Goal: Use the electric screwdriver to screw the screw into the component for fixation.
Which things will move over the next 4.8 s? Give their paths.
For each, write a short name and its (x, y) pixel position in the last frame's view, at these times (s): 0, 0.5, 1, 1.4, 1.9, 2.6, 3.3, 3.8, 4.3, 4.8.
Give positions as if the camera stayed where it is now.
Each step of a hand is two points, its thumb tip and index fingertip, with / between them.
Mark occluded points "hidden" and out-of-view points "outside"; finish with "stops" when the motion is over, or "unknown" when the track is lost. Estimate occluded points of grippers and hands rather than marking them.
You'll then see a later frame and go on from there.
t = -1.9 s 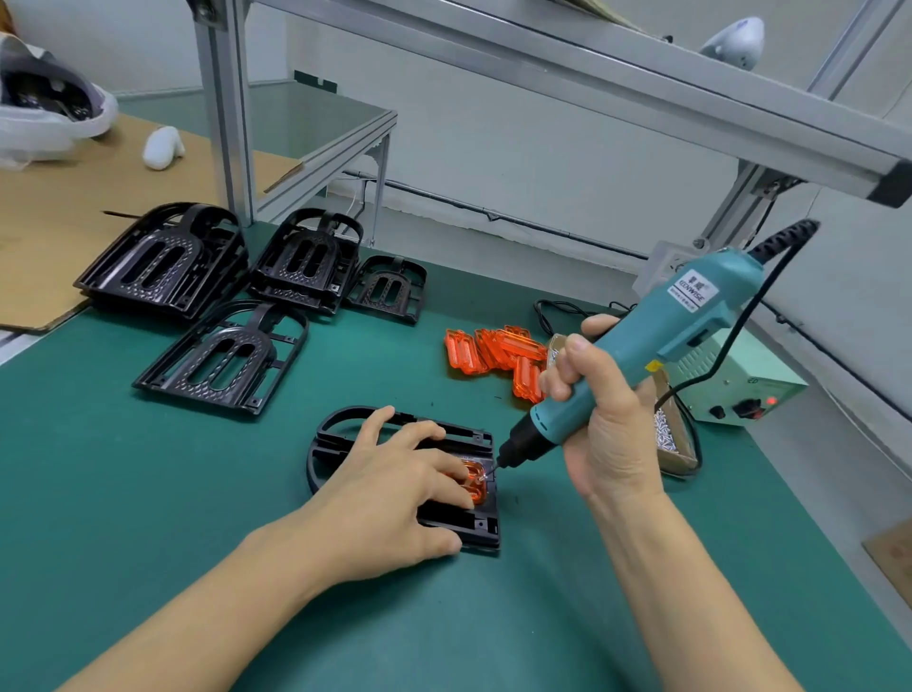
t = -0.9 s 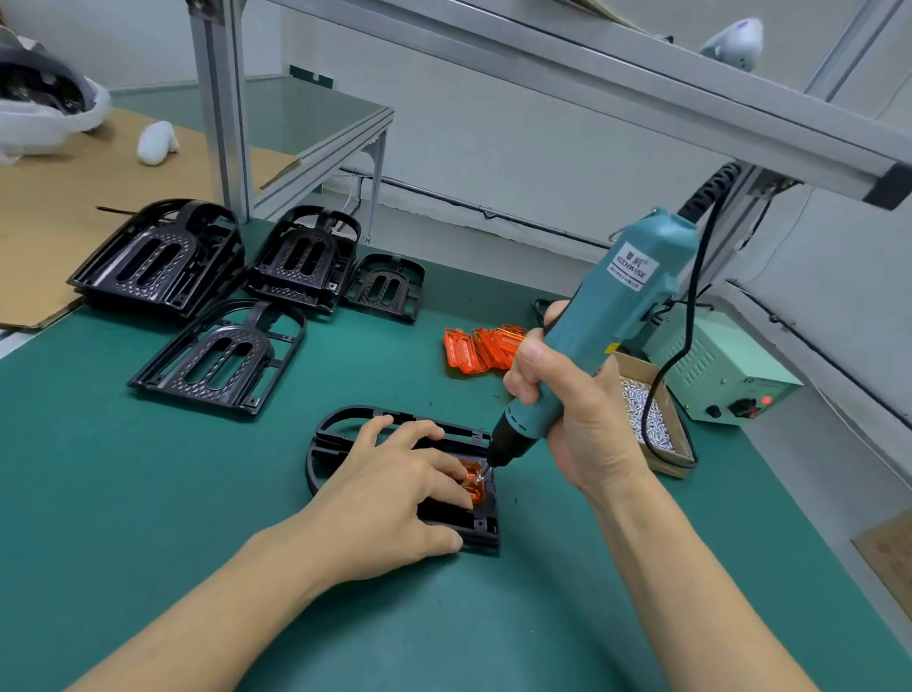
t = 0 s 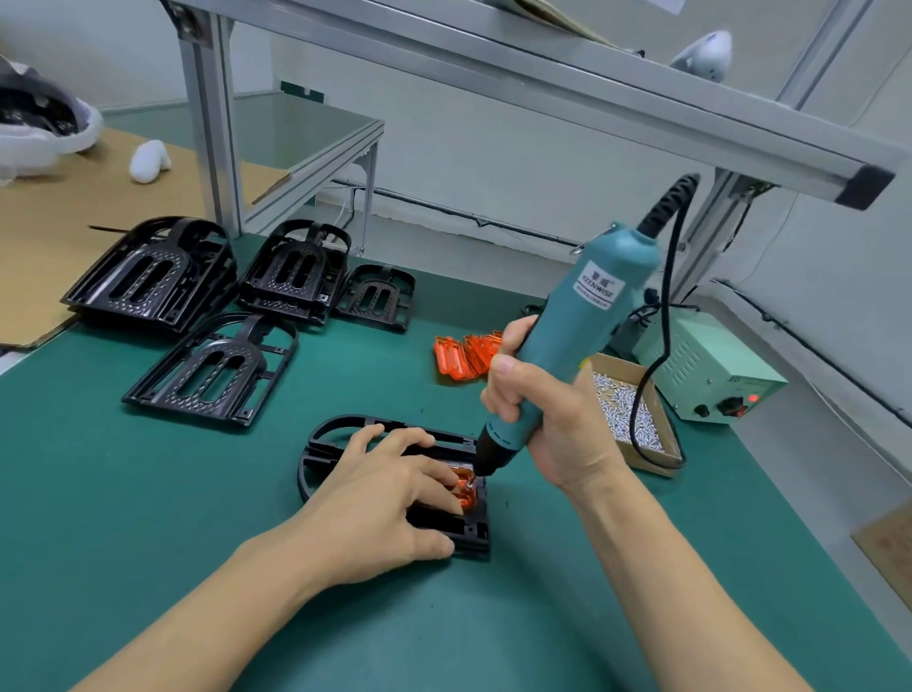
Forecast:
teal electric screwdriver: (567, 337) (618, 340) (830, 366) (855, 414) (842, 415) (855, 409) (826, 371) (813, 368) (773, 371) (654, 360)
small silver screw: hidden hidden hidden hidden hidden (568, 410) (530, 419) (522, 426) (509, 434) (448, 465)
left hand: (463, 541)/(477, 505) (476, 544)/(485, 508) (520, 511)/(507, 486) (574, 383)/(579, 391) (563, 399)/(555, 395) (575, 411)/(570, 400) (530, 427)/(537, 418) (522, 435)/(531, 424) (506, 436)/(517, 433) (434, 545)/(437, 423)
right hand: (489, 366)/(504, 351) (533, 359)/(555, 338) (732, 331)/(764, 339) (762, 367)/(795, 380) (747, 372)/(784, 383) (763, 358)/(798, 370) (754, 314)/(787, 324) (733, 320)/(763, 320) (693, 336)/(721, 328) (572, 342)/(599, 328)

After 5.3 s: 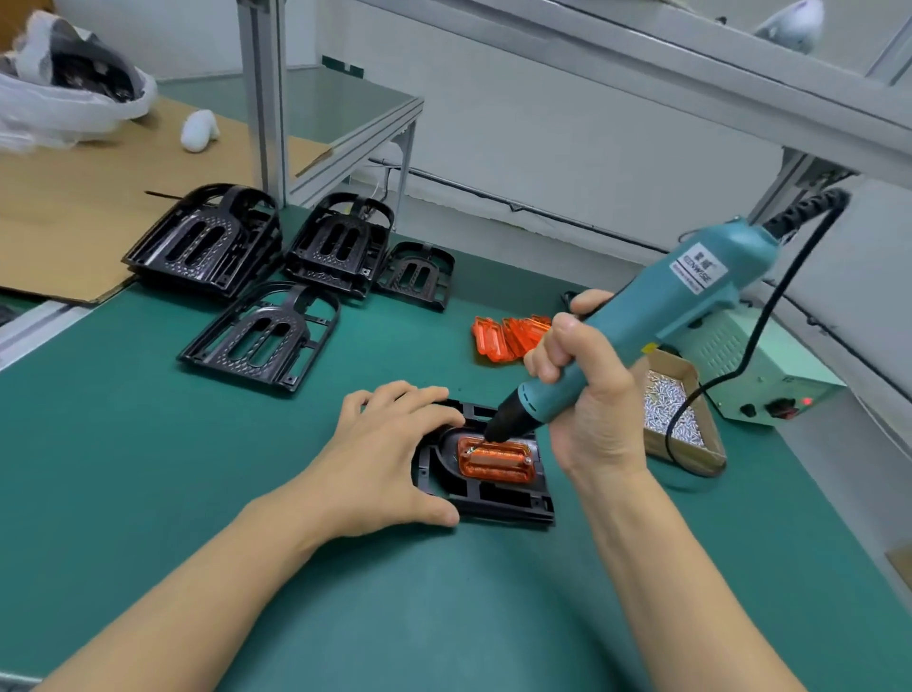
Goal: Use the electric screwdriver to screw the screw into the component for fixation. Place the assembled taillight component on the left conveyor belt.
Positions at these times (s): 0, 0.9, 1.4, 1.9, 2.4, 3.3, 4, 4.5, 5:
teal electric screwdriver: (637, 321) (563, 288) (558, 294) (640, 313) (870, 354) (791, 528) (795, 528) (789, 514) (789, 514)
black bracket with orange reflector: (459, 462) (459, 462) (459, 462) (459, 462) (459, 462) (459, 462) (459, 462) (459, 456) (409, 388)
left hand: (464, 519)/(472, 411) (464, 521)/(467, 410) (463, 522)/(460, 395) (461, 520)/(461, 403) (462, 523)/(461, 419) (461, 527)/(459, 424) (460, 514)/(454, 374) (447, 518)/(458, 375) (377, 402)/(332, 302)
right hand: (548, 323)/(573, 308) (488, 316)/(497, 285) (476, 342)/(494, 312) (555, 312)/(573, 291) (842, 306)/(839, 322) (744, 475)/(784, 500) (713, 430)/(773, 466) (482, 520)/(489, 376) (408, 456)/(448, 318)

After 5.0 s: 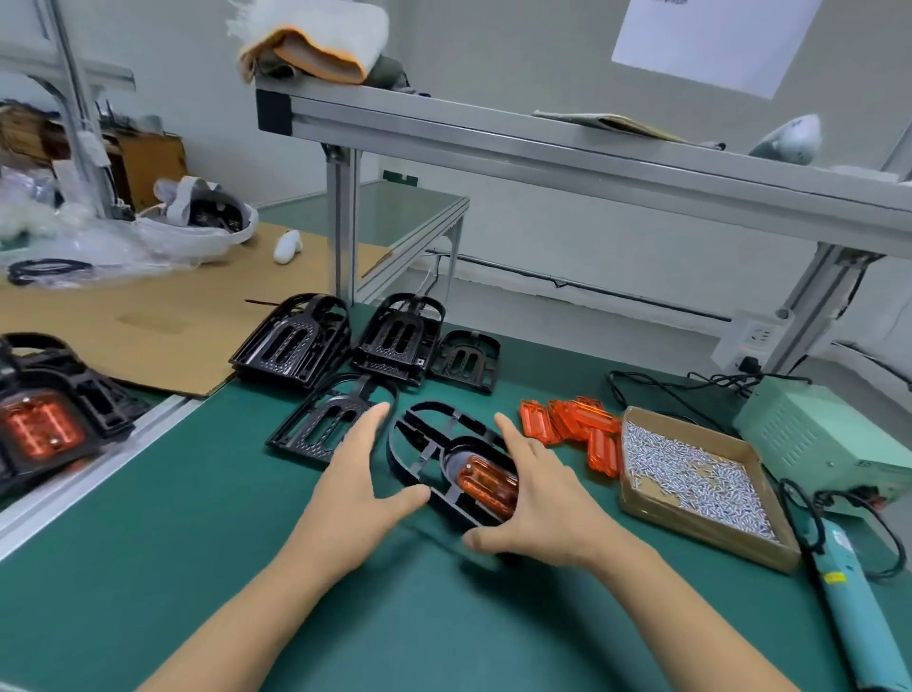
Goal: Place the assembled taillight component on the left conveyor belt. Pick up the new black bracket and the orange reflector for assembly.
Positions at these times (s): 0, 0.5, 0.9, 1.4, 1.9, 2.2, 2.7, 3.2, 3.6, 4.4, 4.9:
black bracket with orange reflector: (459, 471) (271, 419) (62, 411) outside outside outside outside outside outside outside hidden
black plastic bracket: (331, 419) (331, 419) (331, 419) (331, 419) (331, 419) (331, 419) (331, 419) (331, 419) (331, 419) (427, 462) (514, 524)
left hand: (430, 485)/(393, 394) (235, 414)/(189, 356) (11, 407)/outside outside outside outside outside (241, 411)/(226, 363) (310, 416)/(289, 383) (379, 468)/(363, 421) (456, 446)/(459, 439)
right hand: (458, 538)/(493, 405) (267, 444)/(321, 362) (119, 428)/(89, 378) (2, 477)/outside (73, 461)/(14, 387) (98, 453)/(46, 382) (134, 444)/(95, 381) (304, 428)/(307, 368) (353, 436)/(377, 393) (479, 466)/(470, 427) (570, 508)/(550, 469)

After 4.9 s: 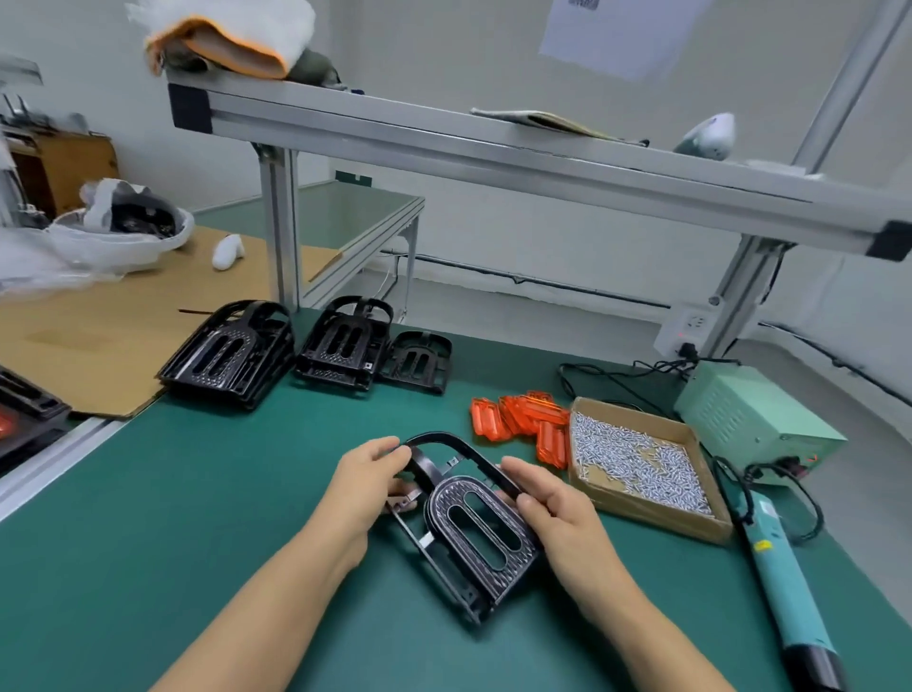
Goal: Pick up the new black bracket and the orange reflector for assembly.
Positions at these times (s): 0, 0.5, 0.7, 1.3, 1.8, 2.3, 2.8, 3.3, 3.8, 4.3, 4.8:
teal electric screwdriver: (787, 592) (787, 592) (787, 592) (787, 592) (787, 592) (787, 592) (787, 592) (787, 592) (787, 592) (787, 592) (814, 618)
black plastic bracket: (465, 525) (477, 460) (442, 482) (465, 548) (471, 553) (474, 557) (474, 557) (466, 555) (456, 555) (453, 547) (452, 538)
orange reflector: hidden hidden hidden (547, 436) (547, 429) (530, 442) (501, 469) (491, 545) (483, 554) (477, 545) (489, 553)
left hand: (404, 451)/(409, 443) (406, 419)/(426, 413) (411, 409)/(421, 419) (425, 486)/(422, 437) (424, 489)/(428, 442) (445, 451)/(455, 421) (463, 461)/(476, 442) (434, 493)/(451, 476) (417, 489)/(428, 494) (472, 521)/(474, 506) (580, 462)/(587, 463)
right hand: (519, 504)/(499, 467) (502, 470)/(489, 439) (482, 540)/(445, 490) (519, 444)/(536, 419) (550, 419)/(559, 428) (551, 436)/(542, 430) (519, 462)/(511, 462) (501, 524)/(501, 538) (485, 525)/(481, 521) (525, 503)/(514, 481) (755, 540)/(763, 500)

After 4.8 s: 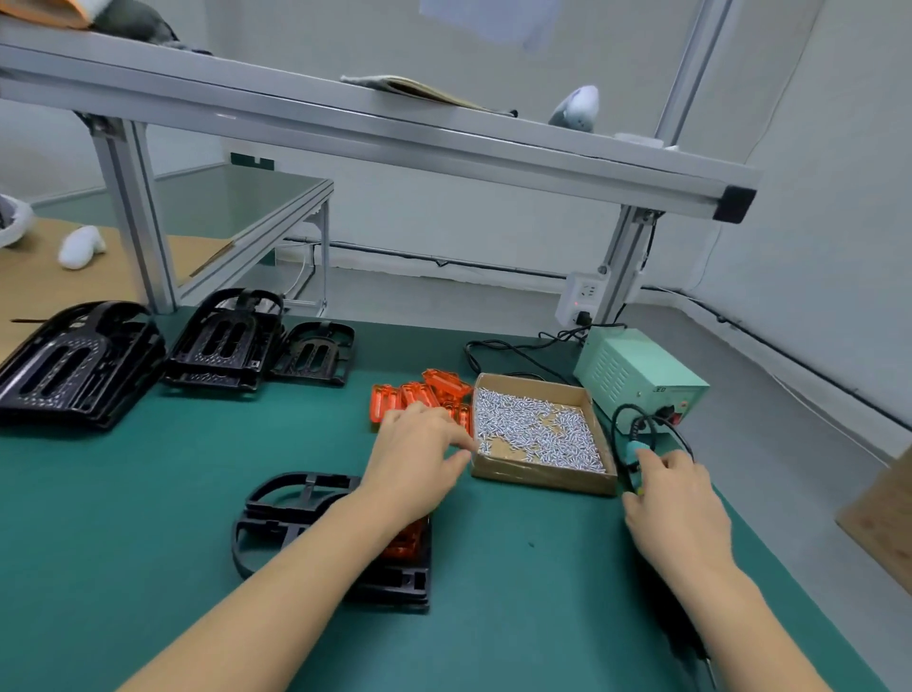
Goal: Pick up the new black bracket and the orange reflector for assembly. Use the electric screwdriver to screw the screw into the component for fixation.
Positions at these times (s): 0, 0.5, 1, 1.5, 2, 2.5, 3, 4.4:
teal electric screwdriver: (667, 549) (666, 537) (708, 490) (656, 443) (643, 436) (607, 415) (563, 387) (550, 394)
left hand: (474, 437)/(482, 437) (524, 440)/(523, 437) (528, 448)/(526, 453) (515, 439)/(524, 446) (512, 420)/(520, 409) (416, 430)/(424, 420) (378, 468)/(391, 451) (393, 465)/(396, 455)
right hand: (634, 486)/(640, 448) (626, 502)/(664, 506) (664, 456)/(666, 469) (629, 396)/(626, 398) (618, 389)/(632, 398) (602, 364)/(613, 385) (556, 342)/(575, 357) (532, 355)/(558, 353)

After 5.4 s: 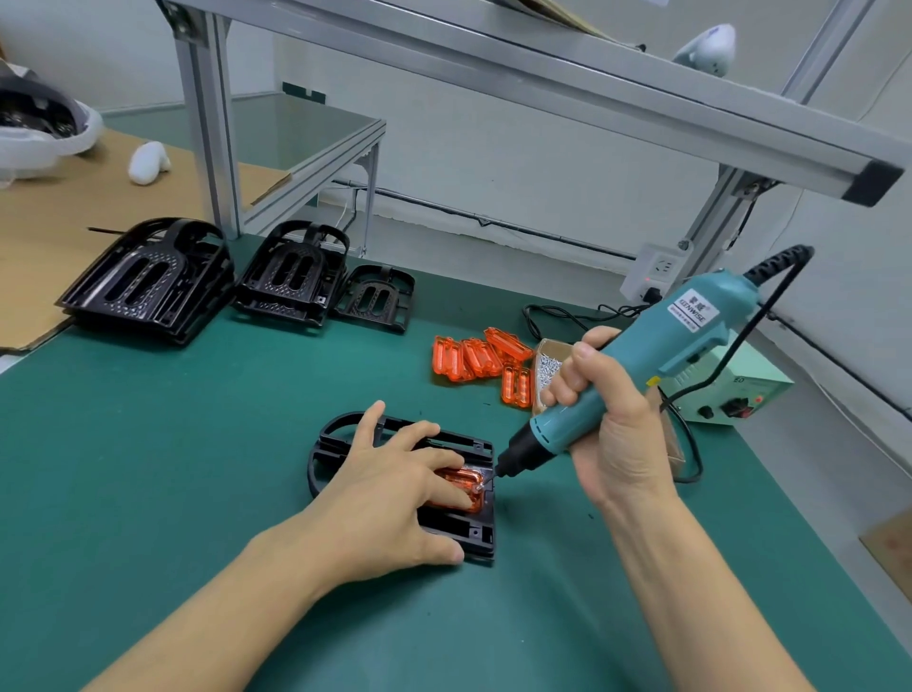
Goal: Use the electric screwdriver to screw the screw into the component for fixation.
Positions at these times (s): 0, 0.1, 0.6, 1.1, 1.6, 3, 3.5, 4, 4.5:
teal electric screwdriver: (630, 367) (625, 362) (580, 343) (575, 341) (562, 344) (821, 387) (811, 388) (825, 388) (811, 387)
left hand: (478, 549)/(490, 493) (477, 548)/(488, 493) (476, 546)/(487, 492) (473, 549)/(484, 495) (472, 550)/(484, 495) (590, 389)/(599, 396) (581, 409)/(575, 409) (585, 386)/(588, 402) (540, 428)/(545, 408)
right hand: (568, 350)/(588, 342) (561, 349)/(579, 341) (497, 369)/(506, 345) (499, 357)/(519, 340) (487, 379)/(495, 349) (743, 348)/(774, 361) (734, 351)/(765, 361) (740, 349)/(777, 360) (752, 340)/(784, 352)

